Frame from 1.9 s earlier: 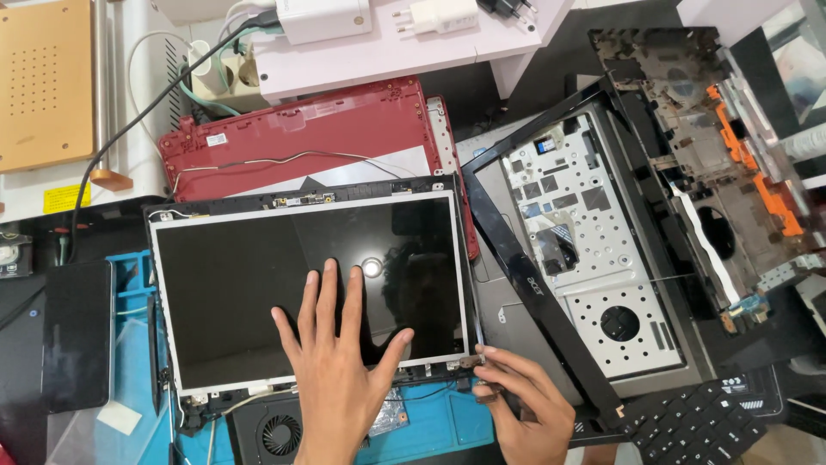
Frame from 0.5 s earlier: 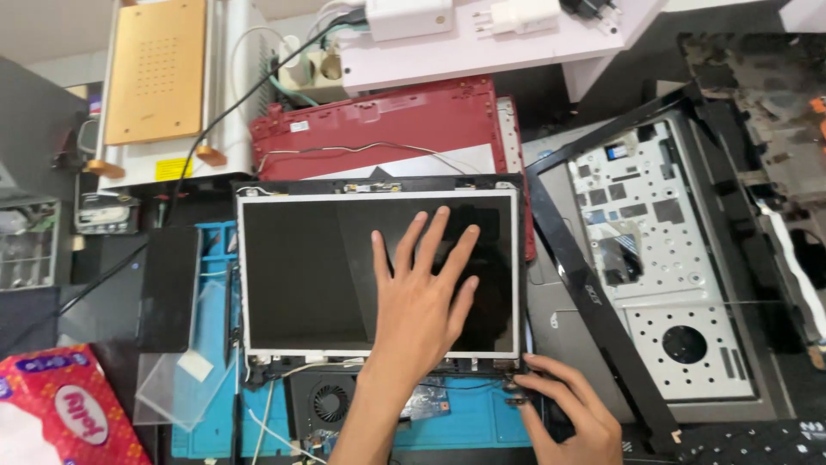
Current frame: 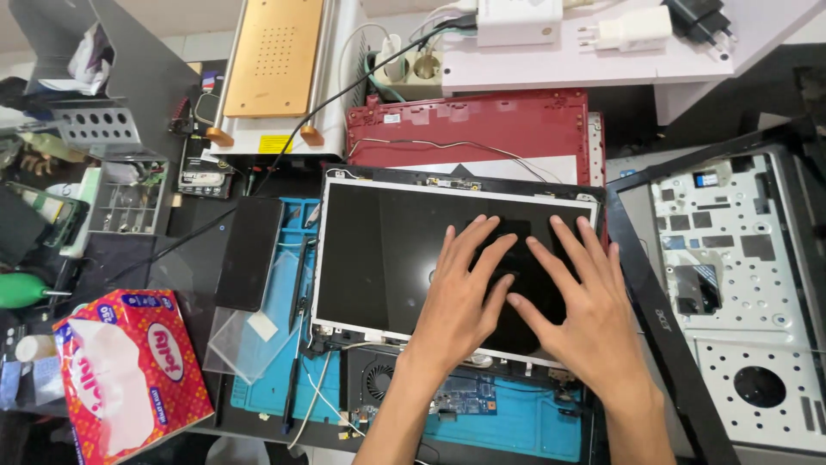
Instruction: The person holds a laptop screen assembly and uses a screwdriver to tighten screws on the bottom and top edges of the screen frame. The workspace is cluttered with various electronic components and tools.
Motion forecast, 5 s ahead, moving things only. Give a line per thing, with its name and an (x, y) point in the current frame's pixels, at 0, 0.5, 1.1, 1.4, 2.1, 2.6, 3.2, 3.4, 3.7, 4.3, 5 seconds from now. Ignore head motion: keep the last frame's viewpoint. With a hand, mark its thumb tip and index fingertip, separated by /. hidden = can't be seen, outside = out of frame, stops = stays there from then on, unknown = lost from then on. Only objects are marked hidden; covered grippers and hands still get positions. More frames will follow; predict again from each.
black-handled screwdriver: (292, 391) (290, 377) (344, 316) (492, 233) (491, 225) (487, 225) (480, 223) (474, 222) (486, 225) (481, 226) (472, 228)
left hand: (508, 282)/(511, 236) (292, 374)/(276, 364) (340, 326)/(334, 314) (470, 248)/(473, 236) (473, 240)/(476, 226) (471, 238)/(474, 225) (457, 236)/(463, 222) (453, 235)/(457, 222) (468, 240)/(469, 227) (461, 239)/(463, 227) (452, 239)/(454, 230)
right hand: (519, 299)/(533, 239) (510, 289)/(525, 234) (547, 263)/(555, 230) (583, 238)/(592, 202) (575, 237)/(580, 221) (578, 232)/(581, 221) (585, 225)/(581, 221) (582, 225)/(581, 220) (571, 229)/(577, 217) (573, 229)/(576, 218) (567, 234)/(576, 221)

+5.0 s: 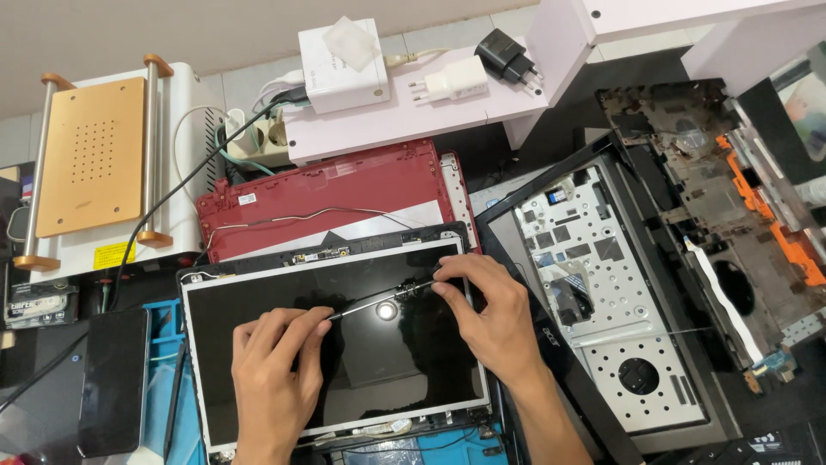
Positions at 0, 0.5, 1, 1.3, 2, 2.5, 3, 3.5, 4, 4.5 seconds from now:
black-handled screwdriver: (332, 318) (321, 295) (366, 242) (381, 237) (430, 236) (450, 221) (449, 220) (450, 210) (474, 215) (440, 209)
left hand: (326, 324)/(326, 314) (302, 321)/(314, 287) (333, 281)/(352, 230) (351, 276)/(368, 226) (385, 282)/(409, 220) (430, 269)/(432, 230) (447, 270)/(439, 249) (450, 255)/(440, 235) (457, 267)/(451, 243) (442, 256)/(434, 235)
right hand: (438, 286)/(443, 271) (438, 285)/(446, 260) (442, 286)/(465, 232) (445, 286)/(464, 236) (446, 284)/(466, 236) (456, 288)/(466, 242) (449, 289)/(459, 249) (451, 288)/(462, 253) (447, 287)/(461, 247) (461, 285)/(472, 244)

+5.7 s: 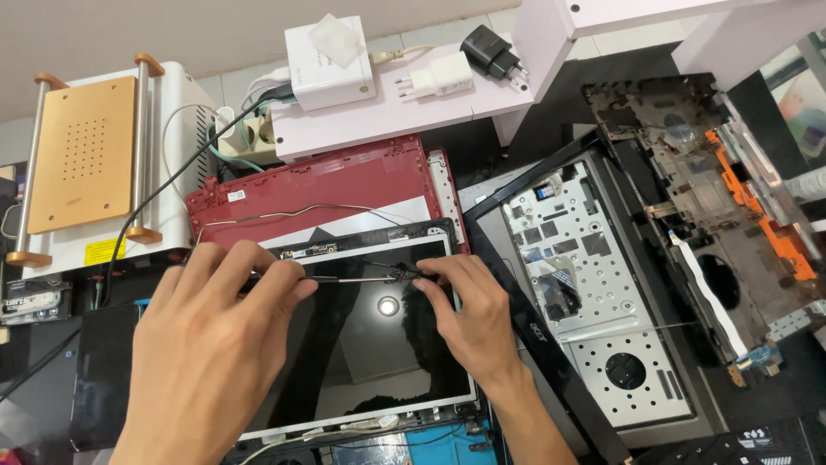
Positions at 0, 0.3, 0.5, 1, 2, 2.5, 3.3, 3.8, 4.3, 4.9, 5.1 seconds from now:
black-handled screwdriver: (314, 279) (306, 285) (307, 290) (314, 293) (306, 300) (282, 308) (295, 307) (300, 300) (349, 239) (378, 230) (395, 226)
left hand: (306, 291)/(288, 283) (295, 294)/(280, 290) (301, 299)/(288, 292) (304, 298)/(297, 295) (291, 303)/(285, 303) (265, 311)/(260, 311) (280, 314)/(274, 307) (282, 302)/(276, 301) (344, 249)/(325, 242) (365, 249)/(363, 227) (383, 262)/(392, 224)
right hand: (423, 282)/(425, 265) (425, 280)/(424, 270) (423, 279)/(418, 267) (405, 299)/(405, 268) (411, 293)/(413, 279) (415, 288)/(421, 281) (415, 291)/(423, 282) (412, 296)/(422, 271) (433, 280)/(446, 230) stops

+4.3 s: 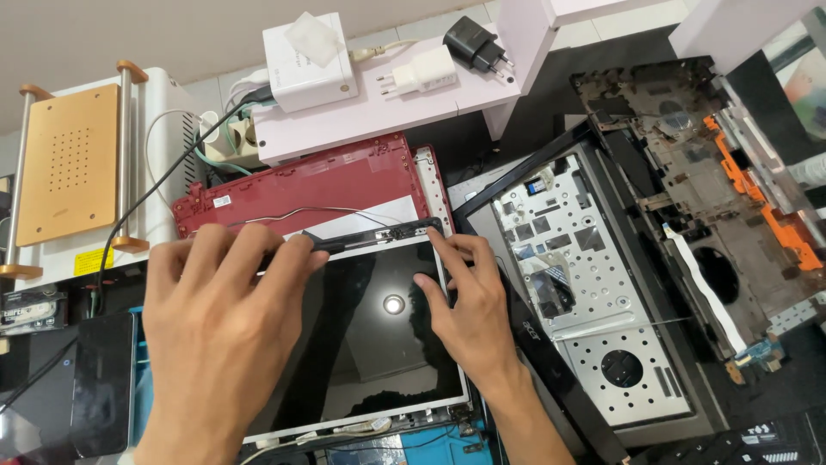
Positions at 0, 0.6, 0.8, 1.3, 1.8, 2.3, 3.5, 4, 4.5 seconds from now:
laptop screen assembly: (314, 344) (316, 344) (319, 343) (318, 346) (318, 346) (319, 347) (309, 350) (307, 351) (300, 353)
black-handled screwdriver: (320, 247) (350, 236) (367, 231) (386, 219) (384, 204) (381, 211) (429, 196) (328, 263) (269, 301)
left hand: (316, 257)/(296, 251) (337, 256)/(334, 233) (356, 268)/(362, 230) (372, 275)/(377, 236) (377, 266)/(378, 227) (388, 263)/(385, 233) (396, 268)/(407, 228) (306, 271)/(303, 259) (251, 305)/(241, 306)
right hand: (419, 281)/(429, 230) (419, 280)/(430, 232) (420, 281)/(429, 233) (430, 281)/(433, 232) (433, 282)/(436, 237) (432, 284)/(436, 238) (408, 285)/(424, 240) (416, 284)/(428, 243) (420, 277)/(417, 266)

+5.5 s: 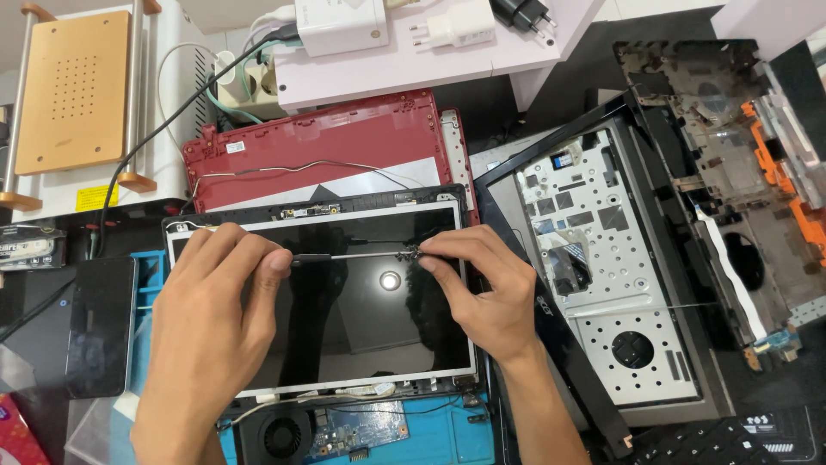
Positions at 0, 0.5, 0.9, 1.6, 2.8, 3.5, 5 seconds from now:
black-handled screwdriver: (302, 258) (295, 261) (308, 266) (305, 263) (304, 268) (287, 265) (367, 204)
left hand: (283, 257)/(273, 263) (278, 259)/(265, 269) (291, 262)/(281, 272) (289, 261)/(279, 271) (286, 263)/(278, 273) (267, 261)/(261, 271) (358, 211)/(344, 201)
right hand: (427, 260)/(430, 244) (430, 257)/(434, 243) (420, 268)/(418, 245) (427, 259)/(428, 245) (428, 261)/(433, 246) (447, 247)/(449, 236) (456, 239)/(473, 198)

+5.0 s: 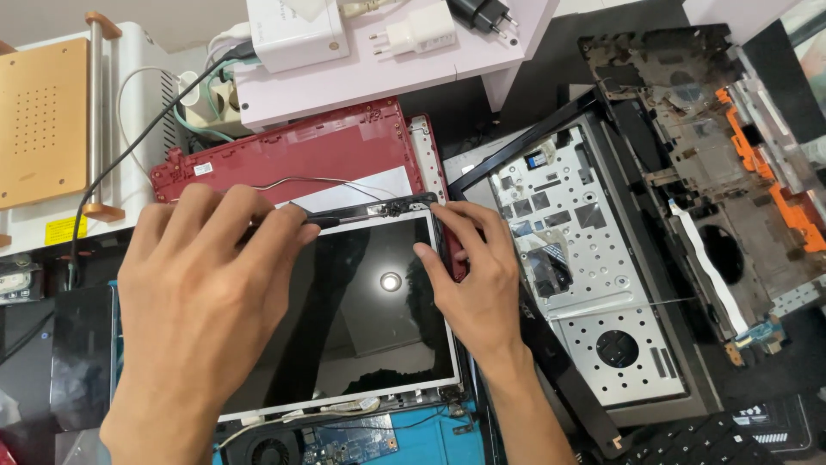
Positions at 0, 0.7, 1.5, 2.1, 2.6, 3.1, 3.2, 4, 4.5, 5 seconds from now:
black-handled screwdriver: (314, 225) (369, 209) (410, 183) (389, 178) (403, 176) (393, 197) (374, 204) (274, 259) (297, 274) (301, 273)
left hand: (305, 233)/(288, 225) (353, 245)/(364, 202) (385, 255)/(396, 207) (384, 243)/(384, 197) (389, 238)/(393, 190) (359, 224)/(368, 186) (333, 226)/(338, 193) (253, 262)/(241, 264) (283, 280)/(273, 274) (285, 282)/(277, 266)
right hand: (422, 247)/(434, 205) (422, 250)/(434, 206) (428, 252)/(436, 214) (429, 255)/(435, 212) (431, 251)/(437, 210) (423, 251)/(437, 206) (421, 251)/(436, 207) (422, 247)/(432, 240) (391, 277)/(393, 256) (391, 275)/(391, 258)

